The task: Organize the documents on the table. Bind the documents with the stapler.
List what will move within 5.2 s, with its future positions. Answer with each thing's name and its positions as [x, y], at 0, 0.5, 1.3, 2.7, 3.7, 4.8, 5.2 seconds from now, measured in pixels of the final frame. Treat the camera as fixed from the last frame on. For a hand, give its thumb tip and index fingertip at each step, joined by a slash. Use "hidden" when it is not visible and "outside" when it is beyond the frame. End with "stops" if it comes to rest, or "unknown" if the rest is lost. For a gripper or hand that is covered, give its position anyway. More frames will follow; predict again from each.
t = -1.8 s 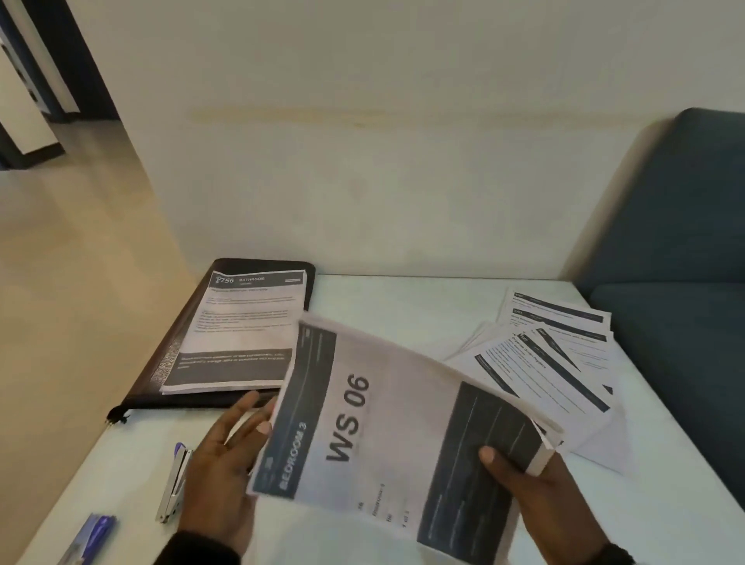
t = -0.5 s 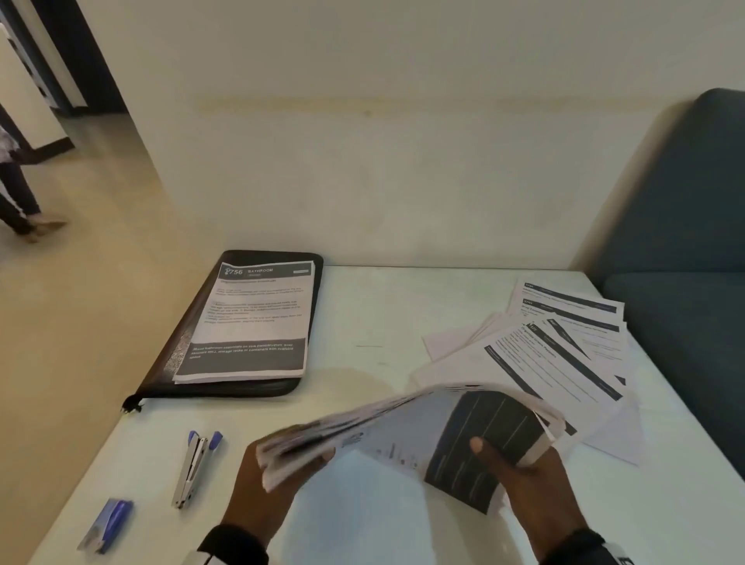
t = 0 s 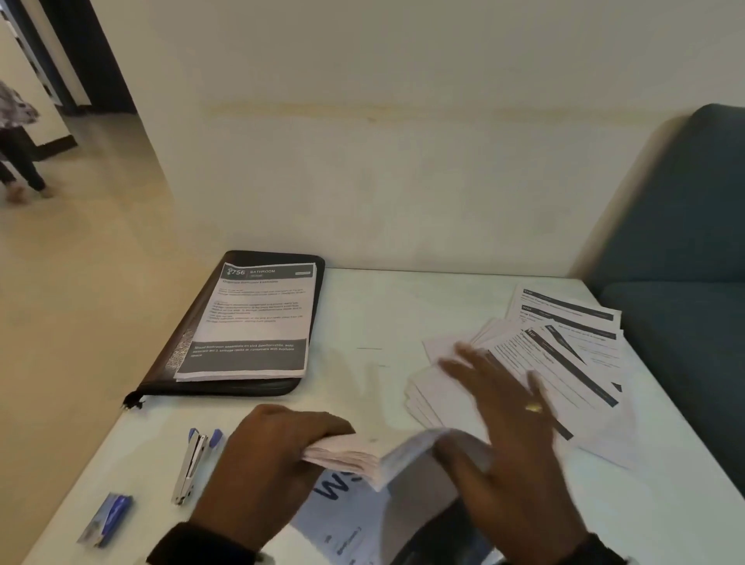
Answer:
WS 06 document stack: [384, 495] [414, 474] [421, 410] [391, 528] [364, 503] [373, 517] [381, 506]
silver and blue stapler: [193, 465] [193, 465] [193, 465] [193, 465] [192, 455] [412, 520] [413, 518]
left hand: [340, 460]/[363, 440] [331, 427]/[325, 407] [343, 426]/[342, 400] [314, 536]/[304, 497] [199, 472]/[163, 476] [319, 526]/[298, 521] [318, 462]/[312, 459]
right hand: [429, 443]/[442, 361] [464, 431]/[461, 435] [475, 428]/[474, 402] [462, 503]/[467, 526] [250, 499]/[269, 505] [412, 495]/[399, 500] [411, 490]/[400, 494]

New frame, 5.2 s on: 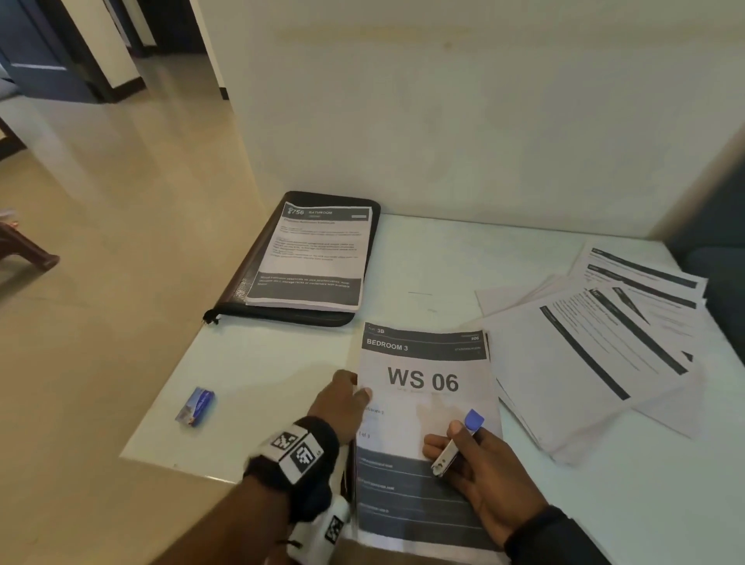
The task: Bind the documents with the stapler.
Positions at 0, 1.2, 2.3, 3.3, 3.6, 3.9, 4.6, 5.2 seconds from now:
WS 06 document stack: [425, 431] [388, 408] [407, 360] [416, 394] [426, 470] [439, 527] [415, 533] [420, 494]
silver and blue stapler: [455, 445] [519, 454] [518, 478] [518, 478] [518, 478] [518, 478] [517, 461] [384, 358]
left hand: [370, 386]/[364, 384] [338, 375]/[340, 366] [368, 326]/[338, 285] [357, 376]/[363, 369] [378, 441]/[382, 436] [361, 436]/[375, 435] [348, 431]/[359, 440] [362, 414]/[361, 429]
right hand: [456, 421]/[444, 423] [504, 461]/[530, 446] [456, 373]/[452, 354] [462, 424]/[459, 422] [498, 461]/[491, 457] [506, 486]/[506, 491] [522, 467]/[536, 462] [424, 356]/[421, 382]

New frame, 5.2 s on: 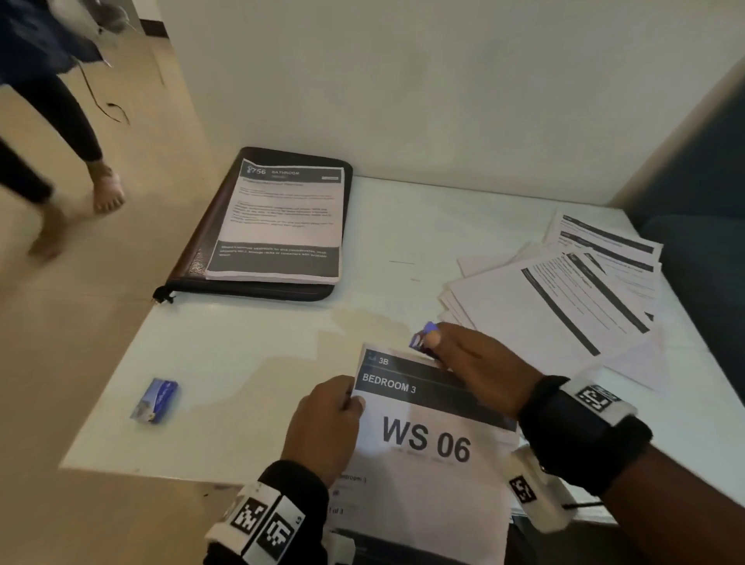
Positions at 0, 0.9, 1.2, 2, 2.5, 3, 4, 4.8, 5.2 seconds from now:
WS 06 document stack: [425, 472] [428, 467] [428, 466] [432, 463] [430, 468] [430, 464] [433, 482] [381, 462] [368, 434]
silver and blue stapler: [426, 340] [416, 338] [414, 339] [386, 344] [377, 351] [374, 350] [392, 359] [393, 326] [388, 318]
left hand: [357, 394]/[358, 410] [364, 384]/[372, 389] [366, 381]/[372, 389] [371, 375]/[373, 392] [369, 376]/[371, 399] [373, 365]/[379, 370] [395, 397]/[381, 349] [319, 357]/[323, 369] [289, 339]/[300, 343]
right hand: [429, 330]/[424, 357] [407, 364]/[403, 335] [406, 366]/[401, 342] [390, 375]/[401, 358] [381, 377]/[377, 360] [378, 373]/[376, 360] [390, 387]/[385, 364] [388, 342]/[403, 324] [432, 297]/[427, 314]

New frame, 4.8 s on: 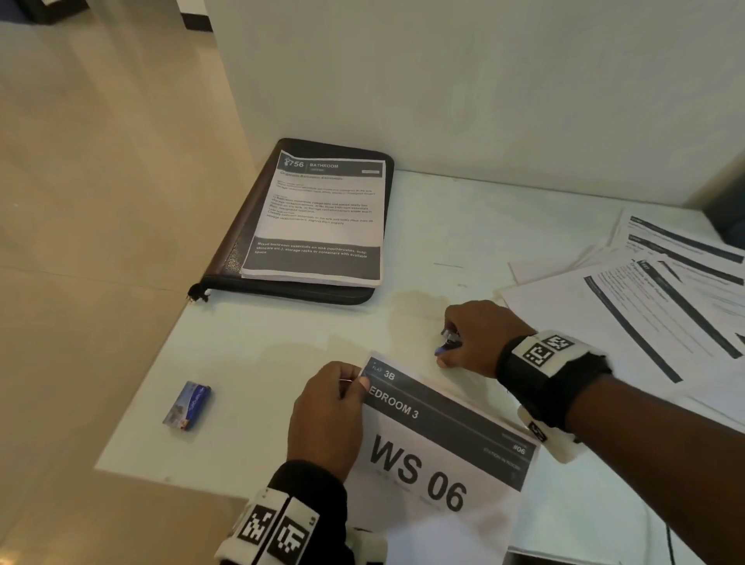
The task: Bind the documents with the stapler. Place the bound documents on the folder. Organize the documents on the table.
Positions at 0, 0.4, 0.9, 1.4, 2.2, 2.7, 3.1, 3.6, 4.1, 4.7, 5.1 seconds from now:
WS 06 document stack: [425, 489] [412, 457] [380, 396] [368, 344] [325, 220] stops
silver and blue stapler: [449, 343] [463, 344] [463, 344] [463, 344] [463, 344] [485, 351] [386, 358] [335, 351] [378, 364] stops
printed sheets headed Organize Green Peppers: [623, 326] [623, 326] [623, 326] [623, 326] [623, 326] [623, 326] [623, 326] [623, 326] outside [739, 355] [719, 361]
left hand: [360, 370]/[365, 383] [330, 349]/[341, 355] [259, 325]/[270, 327] [263, 313]/[271, 315] [300, 318]/[284, 305] [393, 347]/[380, 330] [314, 337]/[304, 326] [353, 347]/[325, 322] [561, 360]/[545, 325] [562, 336]/[535, 289] [546, 341]/[525, 308]
right hand: [434, 354]/[451, 335] [500, 313]/[487, 329] [446, 434]/[433, 410] [445, 392]/[433, 363] [370, 239]/[380, 248] [487, 369]/[491, 347] [390, 375]/[404, 361] [415, 361]/[439, 364] [625, 453]/[648, 383] [616, 424]/[670, 400] [623, 414]/[667, 404]

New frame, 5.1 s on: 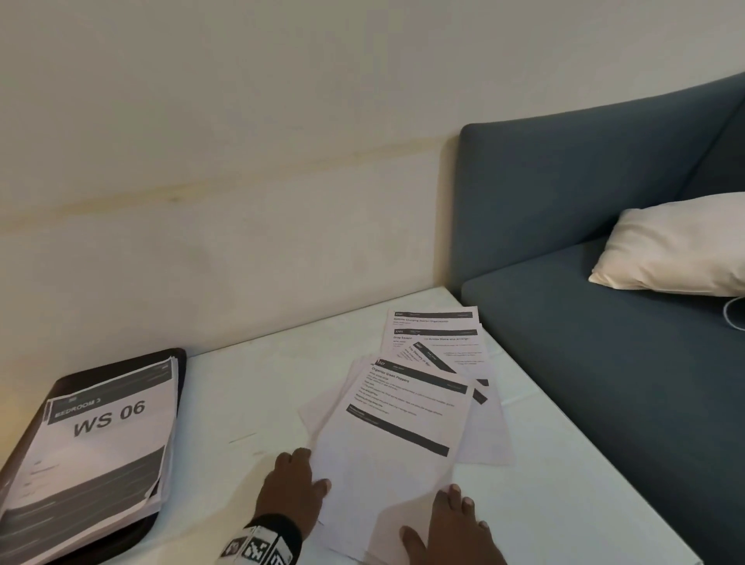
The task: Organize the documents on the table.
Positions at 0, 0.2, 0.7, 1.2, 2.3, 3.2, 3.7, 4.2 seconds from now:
printed sheets headed Organize Green Peppers: [387, 460] [366, 486] [344, 537] [359, 535] outside outside outside outside
printed sheet headed Dishwasher Loading: hidden hidden hidden hidden [304, 481] [344, 470] [349, 473] [274, 520]
right hand: [400, 520]/[444, 479] [399, 523]/[434, 488] [393, 554]/[411, 524] [419, 513]/[412, 519] [410, 556]/outside [424, 517]/[434, 523] [384, 544]/[367, 514] outside

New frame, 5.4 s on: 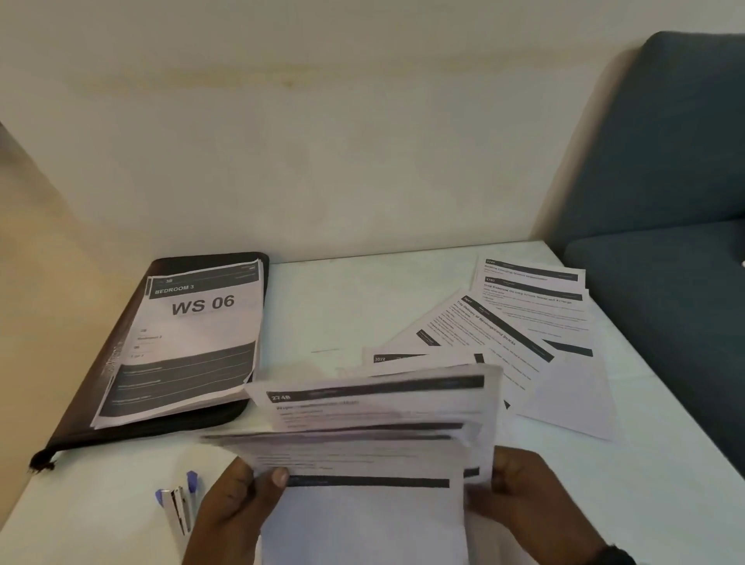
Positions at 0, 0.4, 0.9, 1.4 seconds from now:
printed sheets headed Organize Green Peppers: [363, 495] [364, 481] [382, 489] [373, 531]
printed sheet headed Wipe baseboards: [402, 408] [390, 368] [394, 398] [552, 433]
left hand: [299, 459]/[286, 436] [304, 473]/[291, 443] [301, 485]/[302, 450] [240, 454]/[274, 431]
right hand: [458, 498]/[436, 475] [450, 486]/[436, 462] [440, 514]/[464, 514] [615, 462]/[631, 440]

